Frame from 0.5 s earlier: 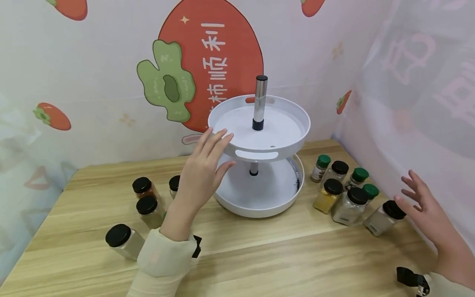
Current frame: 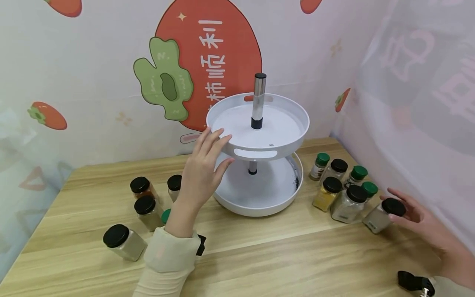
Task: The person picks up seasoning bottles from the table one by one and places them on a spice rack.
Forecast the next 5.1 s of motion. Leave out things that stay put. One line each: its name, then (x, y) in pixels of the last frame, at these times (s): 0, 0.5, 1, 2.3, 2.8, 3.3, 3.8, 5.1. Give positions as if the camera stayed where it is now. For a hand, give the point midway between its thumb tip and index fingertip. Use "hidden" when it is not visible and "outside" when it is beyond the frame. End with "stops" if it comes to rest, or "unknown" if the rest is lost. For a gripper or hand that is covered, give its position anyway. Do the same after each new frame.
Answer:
small black-lidded jar of pale powder: (384, 215) (384, 216) (382, 216) (393, 182) (383, 171) (366, 151) (358, 119) (291, 85)
right hand: (387, 200) (377, 207) (375, 214) (388, 182) (380, 174) (362, 156) (353, 122) (285, 86)

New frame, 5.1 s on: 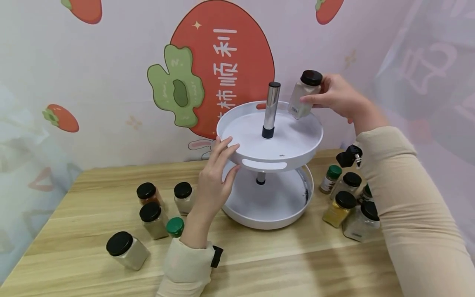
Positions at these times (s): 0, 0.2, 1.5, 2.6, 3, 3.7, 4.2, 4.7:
small black-lidded jar of pale powder: (305, 94) (300, 97) (288, 104) stops
right hand: (298, 95) (294, 96) (282, 102) (280, 105) (295, 93) (358, 96) (399, 140) (400, 181)

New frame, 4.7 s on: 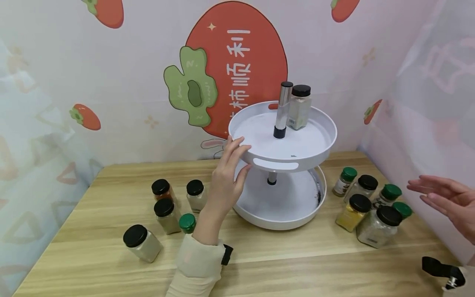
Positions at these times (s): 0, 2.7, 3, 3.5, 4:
green-capped bottle with white and blue label: (401, 212) hidden (405, 203) (409, 193) (405, 182)

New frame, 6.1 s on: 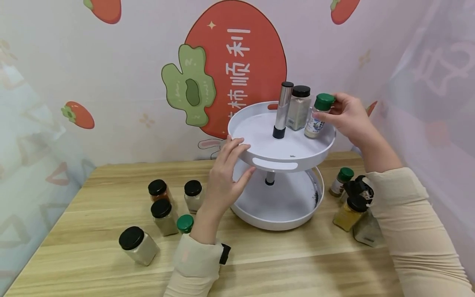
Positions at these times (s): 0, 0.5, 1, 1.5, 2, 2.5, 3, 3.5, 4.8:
large black-lidded jar of whitish granules: (368, 230) (368, 230) (368, 230) (368, 230) (368, 230) (368, 230) (368, 230) (368, 230) (373, 215)
right hand: (314, 108) (313, 108) (312, 108) (328, 109) (367, 127) (388, 171) (383, 200) (376, 213) (374, 214)

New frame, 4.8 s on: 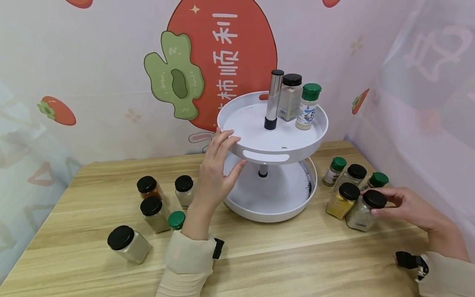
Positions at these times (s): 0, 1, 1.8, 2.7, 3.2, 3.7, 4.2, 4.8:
large black-lidded jar of whitish granules: (366, 210) (376, 196) (374, 169) (370, 120) (341, 98) (309, 103) (297, 110) (289, 113)
right hand: (367, 203) (377, 187) (376, 159) (374, 107) (343, 84) (310, 88) (294, 95) (284, 97)

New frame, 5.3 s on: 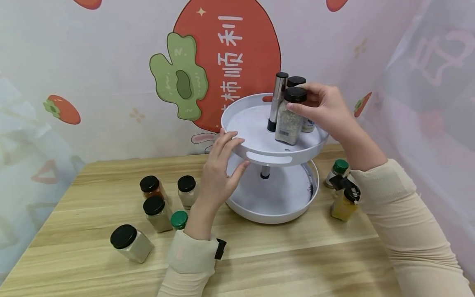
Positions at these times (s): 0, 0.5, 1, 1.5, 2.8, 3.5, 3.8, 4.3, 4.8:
black-lidded jar of yellow powder: (346, 205) (346, 205) (346, 205) (346, 205) (346, 205) (348, 202) (348, 202) (348, 202) (349, 196)
right hand: (286, 98) (297, 94) (323, 102) (355, 127) (347, 190) (345, 198) (344, 199) (345, 200) (346, 193)

